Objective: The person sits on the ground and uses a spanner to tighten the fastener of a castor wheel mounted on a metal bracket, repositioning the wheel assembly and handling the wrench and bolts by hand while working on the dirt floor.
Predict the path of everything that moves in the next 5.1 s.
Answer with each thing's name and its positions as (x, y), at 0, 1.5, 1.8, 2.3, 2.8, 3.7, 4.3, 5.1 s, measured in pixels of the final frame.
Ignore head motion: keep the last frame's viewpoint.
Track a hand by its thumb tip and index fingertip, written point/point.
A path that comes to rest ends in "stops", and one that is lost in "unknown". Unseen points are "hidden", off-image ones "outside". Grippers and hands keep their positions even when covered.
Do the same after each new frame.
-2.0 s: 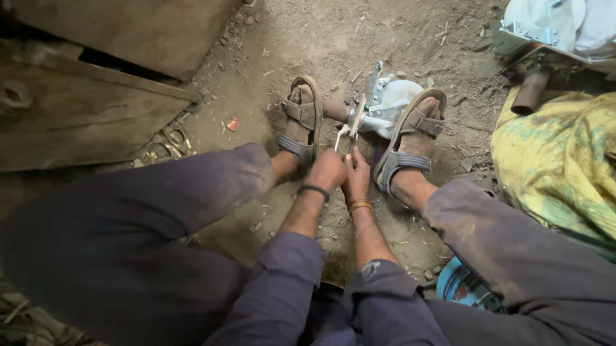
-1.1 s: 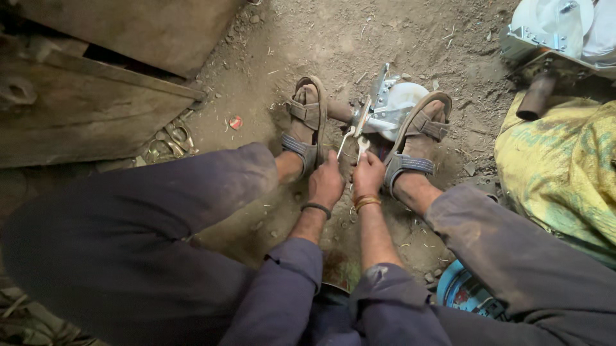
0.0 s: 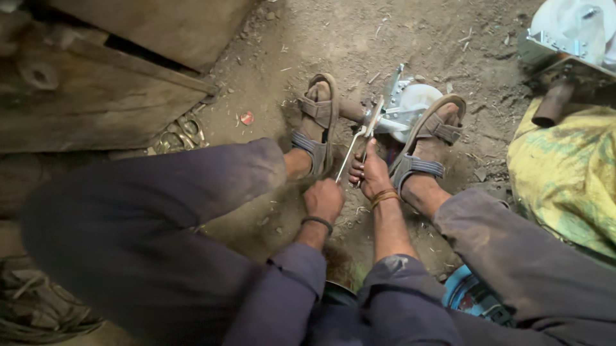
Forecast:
silver offset ring spanner: (346, 160) (350, 145) (347, 143) (350, 147) (353, 159) (354, 151) (352, 116) (376, 113)
open-ended steel spanner: (364, 154) (370, 142) (368, 140) (366, 140) (372, 141) (373, 143) (394, 151) (392, 154)
left hand: (339, 185)/(334, 191) (346, 152)/(341, 153) (347, 155)/(344, 155) (346, 171)/(338, 167) (352, 179)/(342, 183) (353, 162)/(349, 165) (358, 120)/(351, 134) (380, 126)/(371, 121)
right hand: (376, 139)/(359, 158) (377, 136)/(360, 156) (370, 132)/(351, 151) (370, 134)/(354, 155) (372, 139)/(361, 163) (376, 143)/(361, 168) (379, 149)/(376, 166) (387, 149)/(376, 165)

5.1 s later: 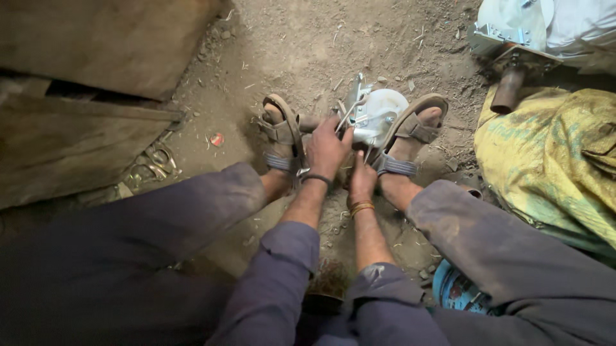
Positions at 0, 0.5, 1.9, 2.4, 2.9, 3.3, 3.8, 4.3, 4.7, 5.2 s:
white castor wheel with metal bracket and pipe stem: (364, 117) (359, 124) (366, 105) stops
silver offset ring spanner: (345, 117) (294, 140) (325, 144) (326, 137) (322, 132) (323, 139) (328, 148) stops
open-ended steel spanner: (367, 155) (365, 153) (361, 152) (346, 139) (338, 142) (336, 144) (342, 149) (345, 152) stops
left hand: (350, 130)/(341, 126) (330, 146)/(310, 141) (330, 154)/(314, 149) (327, 151)/(322, 153) (321, 152)/(315, 144) (325, 153)/(319, 143) (333, 164)/(325, 155) (330, 170)/(324, 155) stops
right hand: (362, 150)/(353, 167) (360, 150)/(349, 167) (357, 153)/(343, 168) (342, 144)/(340, 138) (330, 149)/(340, 134) (330, 152)/(341, 135) (336, 154)/(345, 137) (342, 157)/(349, 140) (344, 158)/(349, 138) (344, 160)/(350, 145)

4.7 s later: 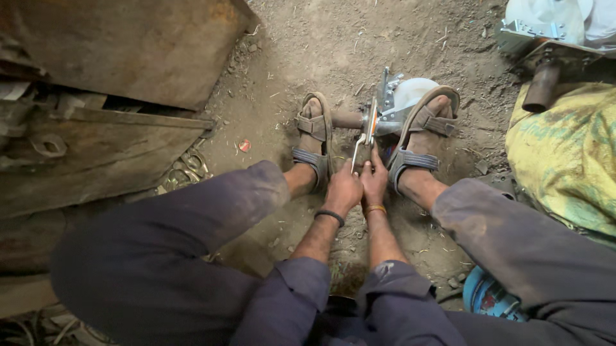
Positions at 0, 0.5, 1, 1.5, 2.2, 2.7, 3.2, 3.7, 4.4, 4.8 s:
silver offset ring spanner: (355, 156) (354, 157) (354, 157) (357, 164) (365, 166) (358, 155) (317, 134) (317, 110) (352, 155) (350, 153)
open-ended steel spanner: (371, 157) (373, 158) (368, 151) (369, 149) (380, 148) (391, 157) (379, 162) (385, 164) (371, 150) (366, 149)
left hand: (356, 173)/(350, 158) (355, 173)/(348, 159) (354, 173)/(347, 159) (360, 186)/(352, 195) (363, 197)/(360, 196) (363, 168)/(361, 176) (339, 114)/(332, 136) (341, 112)/(333, 115) (354, 172)/(345, 162) (356, 174)/(345, 160)
right hand: (368, 162)/(373, 142) (368, 163)/(374, 149) (367, 151)/(362, 157) (372, 145)/(362, 164) (380, 145)/(368, 168) (384, 152)/(375, 175) (366, 157)/(368, 176) (372, 159)/(369, 174) (371, 150)/(361, 162) (367, 148)/(356, 158)

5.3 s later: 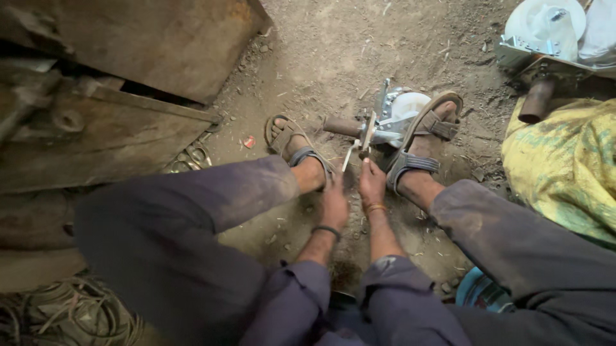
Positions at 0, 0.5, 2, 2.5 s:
silver offset ring spanner: (346, 161) (353, 160) (356, 172) (360, 165)
left hand: (340, 191)/(340, 166) (360, 181)/(351, 166) (350, 198)/(347, 197) (362, 182)/(358, 189)
right hand: (366, 155)/(357, 158) (369, 153)/(360, 164) (375, 152)/(364, 173) (382, 146)/(368, 166)

